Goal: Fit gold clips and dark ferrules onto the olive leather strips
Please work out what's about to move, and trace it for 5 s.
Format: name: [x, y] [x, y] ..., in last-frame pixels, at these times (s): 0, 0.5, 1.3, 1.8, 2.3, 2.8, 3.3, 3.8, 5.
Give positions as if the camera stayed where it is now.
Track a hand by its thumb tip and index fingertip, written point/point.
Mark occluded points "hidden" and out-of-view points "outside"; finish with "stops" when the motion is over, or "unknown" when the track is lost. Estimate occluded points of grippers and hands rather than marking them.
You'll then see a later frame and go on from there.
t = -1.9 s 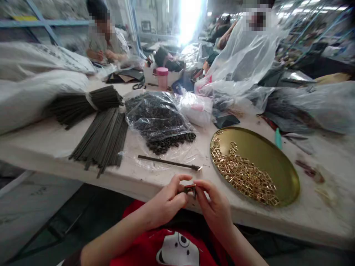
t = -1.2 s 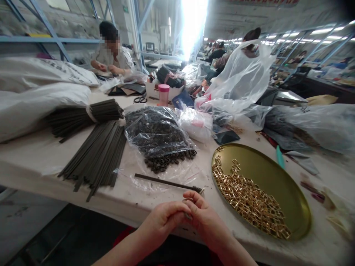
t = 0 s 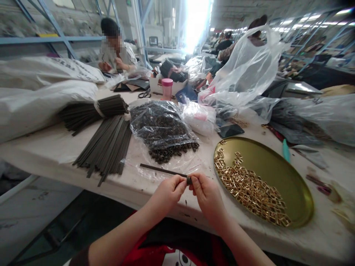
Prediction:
olive leather strip: [185, 180] [185, 187] [184, 186] [185, 199] [187, 205] [186, 199] [186, 200] [186, 203] [188, 211]
gold buckle clip: hidden hidden [187, 183] [190, 192] [192, 201] [193, 194] [191, 198] hidden [197, 211]
dark ferrule loop: [189, 180] [189, 186] [187, 186] [188, 196] [189, 203] [188, 199] [188, 200] [188, 202] [190, 211]
left hand: [187, 181]/[190, 188] [186, 190]/[194, 184] [186, 189]/[189, 176] [187, 203]/[192, 178] [188, 210]/[191, 179] [186, 202]/[188, 175] [187, 205]/[189, 180] [185, 205]/[188, 183] [187, 211]/[186, 219]
right hand: [193, 179]/[188, 182] [193, 189]/[187, 184] [192, 186]/[186, 182] [192, 189]/[189, 182] [189, 206]/[182, 195] [192, 199]/[188, 194] [189, 204]/[189, 198] [191, 201]/[186, 195] [193, 216]/[189, 210]

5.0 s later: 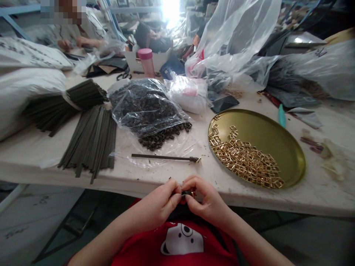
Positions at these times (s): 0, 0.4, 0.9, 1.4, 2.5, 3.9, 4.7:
olive leather strip: [183, 194] [182, 198] [180, 201] [179, 197] [183, 200] [177, 186] [162, 168]
gold buckle clip: [191, 193] [191, 200] [185, 202] [186, 196] [194, 199] [186, 186] [198, 163]
dark ferrule loop: [185, 194] [186, 199] [183, 202] [182, 196] [185, 200] [180, 186] [192, 164]
left hand: [181, 194]/[180, 202] [180, 197]/[180, 206] [178, 201]/[178, 209] [176, 200]/[177, 206] [184, 200]/[183, 202] [178, 187]/[177, 197] [186, 170]/[187, 163]
right hand: [188, 198]/[183, 193] [185, 203]/[185, 200] [188, 197]/[184, 199] [181, 202]/[179, 198] [188, 198]/[185, 200] [189, 183]/[189, 189] [210, 165]/[206, 164]

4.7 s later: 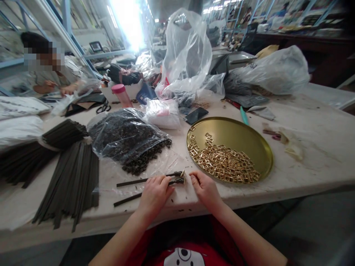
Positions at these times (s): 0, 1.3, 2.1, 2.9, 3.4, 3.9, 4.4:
olive leather strip: [149, 193] [165, 205] [160, 209] [159, 190] [161, 188] [164, 190] [166, 190]
gold buckle clip: [183, 178] [172, 173] [165, 165] [163, 171] [165, 175] [167, 178] [170, 178]
dark ferrule loop: [177, 180] hidden [163, 173] [160, 181] hidden hidden hidden
left hand: [172, 188]/[172, 181] [173, 178]/[175, 184] [165, 177]/[171, 184] [165, 181]/[169, 181] [167, 182]/[174, 185] [169, 184]/[176, 186] [169, 185]/[177, 194]
right hand: [192, 177]/[189, 177] [169, 180]/[168, 174] [168, 170]/[160, 164] [160, 178]/[156, 167] [163, 180]/[160, 168] [165, 182]/[160, 173] [167, 180]/[163, 174]

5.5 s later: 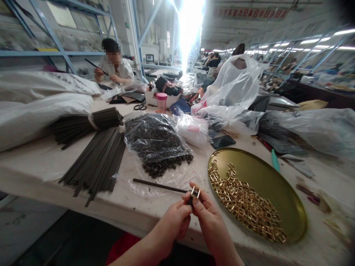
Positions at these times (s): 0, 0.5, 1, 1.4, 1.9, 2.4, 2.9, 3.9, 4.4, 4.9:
olive leather strip: [189, 203] [189, 205] [188, 210] [181, 218] [179, 219] [177, 217] [182, 218] [181, 225] [177, 227] [169, 237]
gold buckle clip: [195, 192] [195, 195] [196, 204] [195, 210] [194, 217] [198, 219] [198, 216] [192, 223] [189, 220] [187, 219]
dark ferrule loop: [191, 201] [191, 203] [191, 209] [190, 213] [188, 217] [191, 217] [192, 217] [186, 225] [183, 223] [182, 225]
left hand: [194, 204]/[198, 209] [192, 208]/[195, 216] [188, 216]/[192, 226] [186, 221]/[184, 230] [183, 223]/[179, 229] [184, 222]/[181, 226] [183, 221]/[183, 224] [183, 232]/[179, 228] [179, 229]/[178, 225] [177, 232]/[178, 228]
right hand: [194, 197]/[190, 184] [196, 199]/[191, 185] [199, 204]/[193, 192] [197, 209]/[191, 202] [195, 215]/[191, 216] [201, 217]/[200, 219] [203, 212]/[201, 215] [195, 216]/[193, 219] [192, 214]/[191, 215] [189, 221]/[185, 212]

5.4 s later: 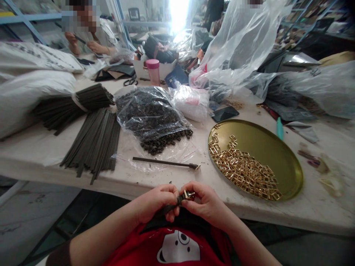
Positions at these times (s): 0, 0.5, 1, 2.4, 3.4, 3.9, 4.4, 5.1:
olive leather strip: [168, 208] [168, 209] [169, 212] [167, 222] [175, 203] [176, 201] [163, 203] [162, 201]
gold buckle clip: [189, 195] [187, 195] [187, 200] [186, 207] [180, 201] [182, 198] [180, 198] [184, 195]
dark ferrule loop: [181, 199] [181, 201] [181, 203] [181, 211] hidden hidden [177, 196] [179, 194]
left hand: [176, 206]/[178, 202] [175, 206]/[176, 201] [176, 210]/[178, 205] [182, 211]/[181, 227] [184, 201]/[185, 208] [183, 199]/[185, 206] [175, 198]/[178, 204] [175, 198]/[178, 201]
right hand: [183, 203]/[180, 198] [184, 202]/[181, 198] [186, 210]/[178, 205] [187, 220]/[181, 214] [183, 199]/[188, 204] [191, 191]/[188, 193] [186, 198]/[184, 203] [187, 191]/[191, 199]

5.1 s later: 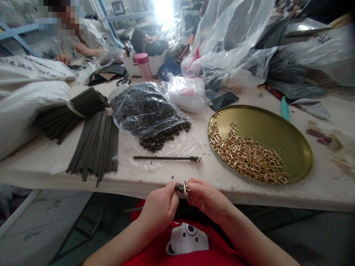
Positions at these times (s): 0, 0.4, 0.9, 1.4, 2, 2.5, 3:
olive leather strip: [164, 197] [175, 196] [177, 200] [171, 192] [172, 190] [175, 198] [164, 182]
gold buckle clip: [185, 188] [185, 195] [186, 201] [178, 189] [179, 187] [181, 197] [201, 178]
dark ferrule loop: [180, 188] [180, 194] [180, 199] hidden hidden hidden [195, 179]
left hand: [176, 193]/[180, 195] [178, 197]/[186, 201] [177, 202]/[181, 211] [178, 192]/[181, 198] [179, 189]/[182, 199] [181, 200]/[187, 203] [168, 183]/[167, 183]
right hand: [187, 184]/[192, 192] [190, 194]/[190, 200] [206, 173]/[208, 179] [186, 194]/[180, 192] [182, 180]/[184, 188] [177, 208]/[172, 193] [197, 179]/[193, 179]

